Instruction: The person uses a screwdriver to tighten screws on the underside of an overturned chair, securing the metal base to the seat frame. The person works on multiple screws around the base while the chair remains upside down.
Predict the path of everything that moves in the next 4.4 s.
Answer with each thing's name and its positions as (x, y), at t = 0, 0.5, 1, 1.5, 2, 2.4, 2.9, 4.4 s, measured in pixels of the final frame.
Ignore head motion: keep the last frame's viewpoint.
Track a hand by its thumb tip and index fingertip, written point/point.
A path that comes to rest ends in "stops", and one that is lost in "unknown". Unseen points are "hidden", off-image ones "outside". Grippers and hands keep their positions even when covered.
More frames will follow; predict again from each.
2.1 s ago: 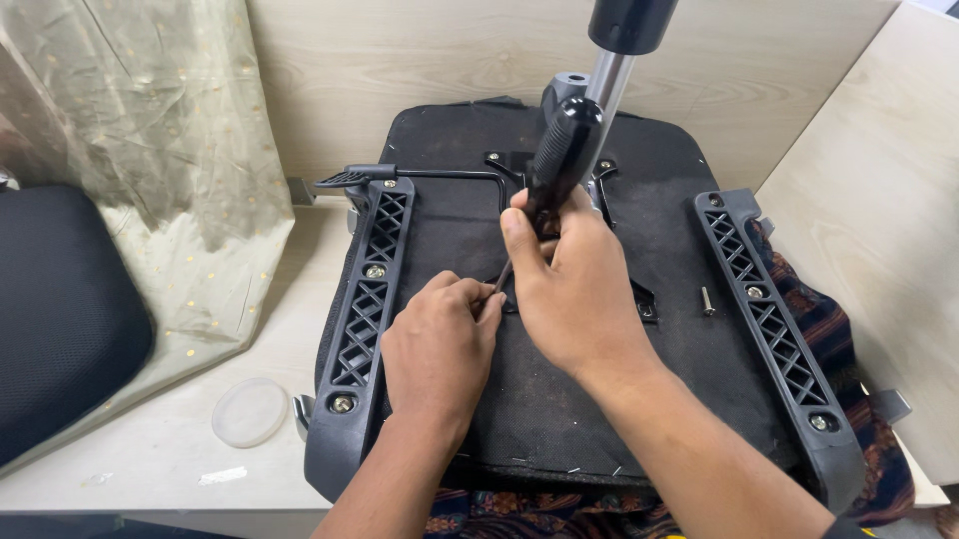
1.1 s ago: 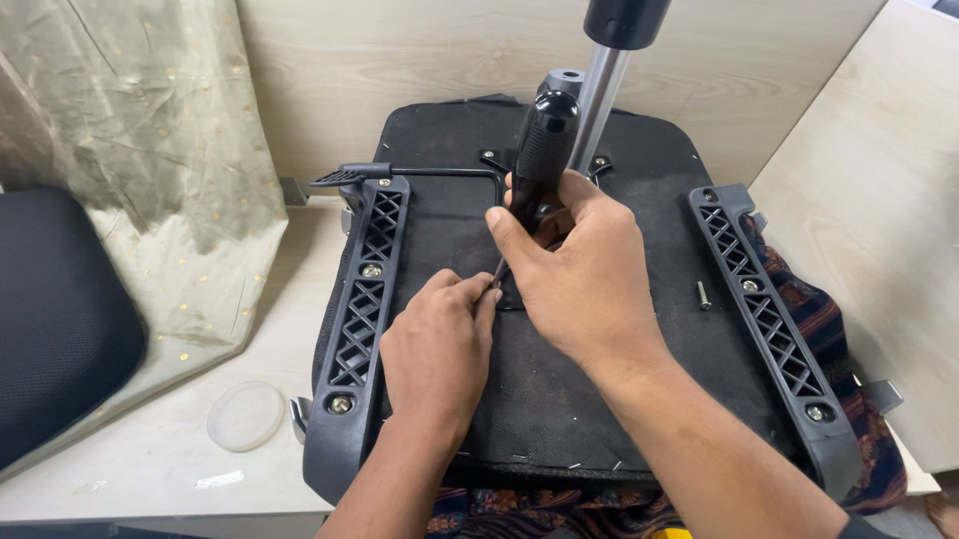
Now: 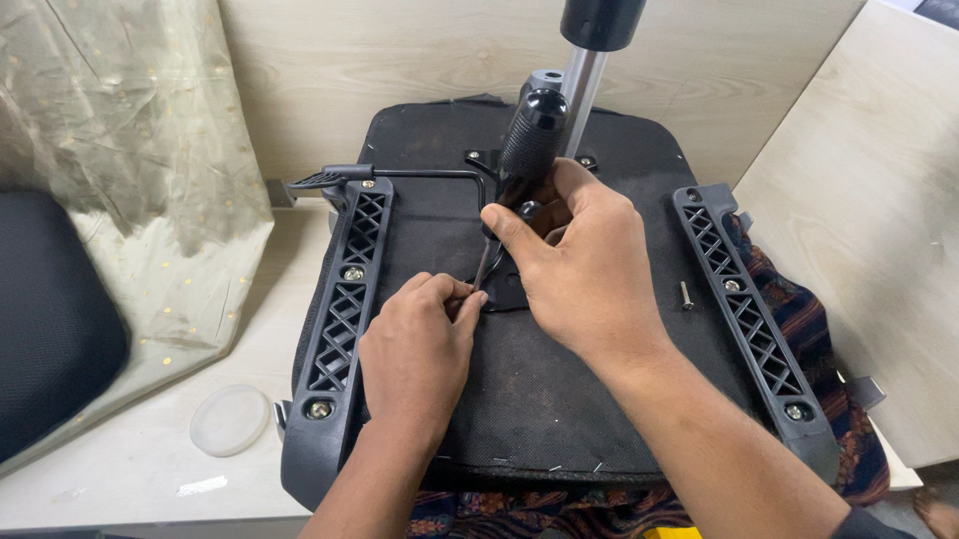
black-handled screwdriver: (518, 177) (508, 185) (519, 178) (527, 175) (530, 179) (498, 173) (520, 172) (515, 183)
right hand: (492, 215)/(509, 204) (465, 220)/(492, 204) (472, 222)/(501, 223) (486, 215)/(505, 217) (474, 214)/(502, 210) (468, 226)/(477, 214) (478, 209)/(484, 192) (485, 226)/(491, 207)

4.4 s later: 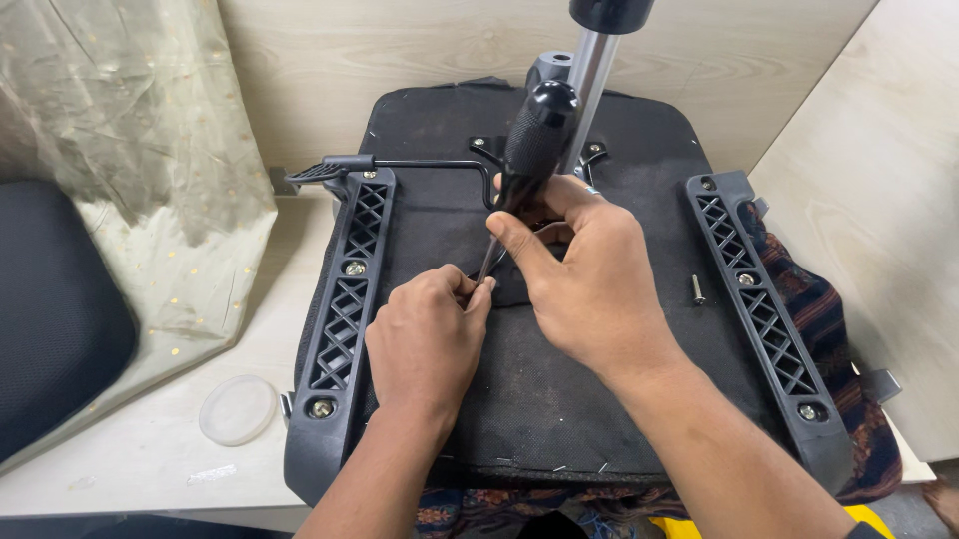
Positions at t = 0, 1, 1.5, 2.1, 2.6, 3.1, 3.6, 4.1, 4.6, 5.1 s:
black-handled screwdriver: (521, 175) (496, 176) (486, 188) (493, 187) (486, 190) (472, 186) (463, 179) (461, 179) (470, 170) (467, 172)
left hand: (490, 283)/(468, 310) (487, 286)/(472, 302) (487, 286)/(467, 298) (490, 287)/(466, 304) (490, 289)/(465, 300) (494, 291)/(467, 305) (490, 296)/(458, 308) (486, 297)/(460, 300) (486, 300)/(458, 308) (479, 307)/(457, 319)
right hand: (489, 221)/(495, 201) (477, 215)/(493, 203) (478, 221)/(487, 209) (475, 222)/(484, 204) (487, 220)/(479, 205) (474, 220)/(477, 197) (470, 210)/(461, 205) (456, 216)/(455, 198) (460, 216)/(467, 194) (479, 208)/(461, 193)

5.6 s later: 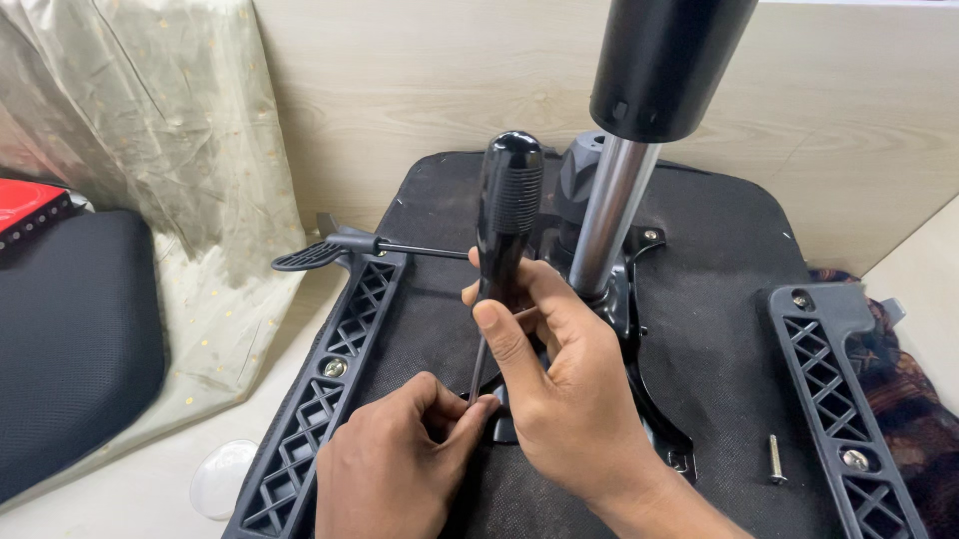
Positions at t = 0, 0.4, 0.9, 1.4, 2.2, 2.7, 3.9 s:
black-handled screwdriver: (501, 255) (511, 259) (513, 249) (518, 256) (525, 258) (557, 258) (522, 274)
left hand: (487, 408)/(455, 429) (489, 412)/(454, 429) (485, 402)/(472, 394) (490, 401)/(468, 410) (495, 402)/(464, 412) (494, 403)/(466, 415) (497, 402)/(454, 420)
right hand: (480, 311)/(472, 268) (470, 323)/(467, 297) (501, 308)/(478, 270) (492, 320)/(489, 277) (494, 326)/(500, 279) (504, 313)/(502, 282) (489, 347)/(484, 285)

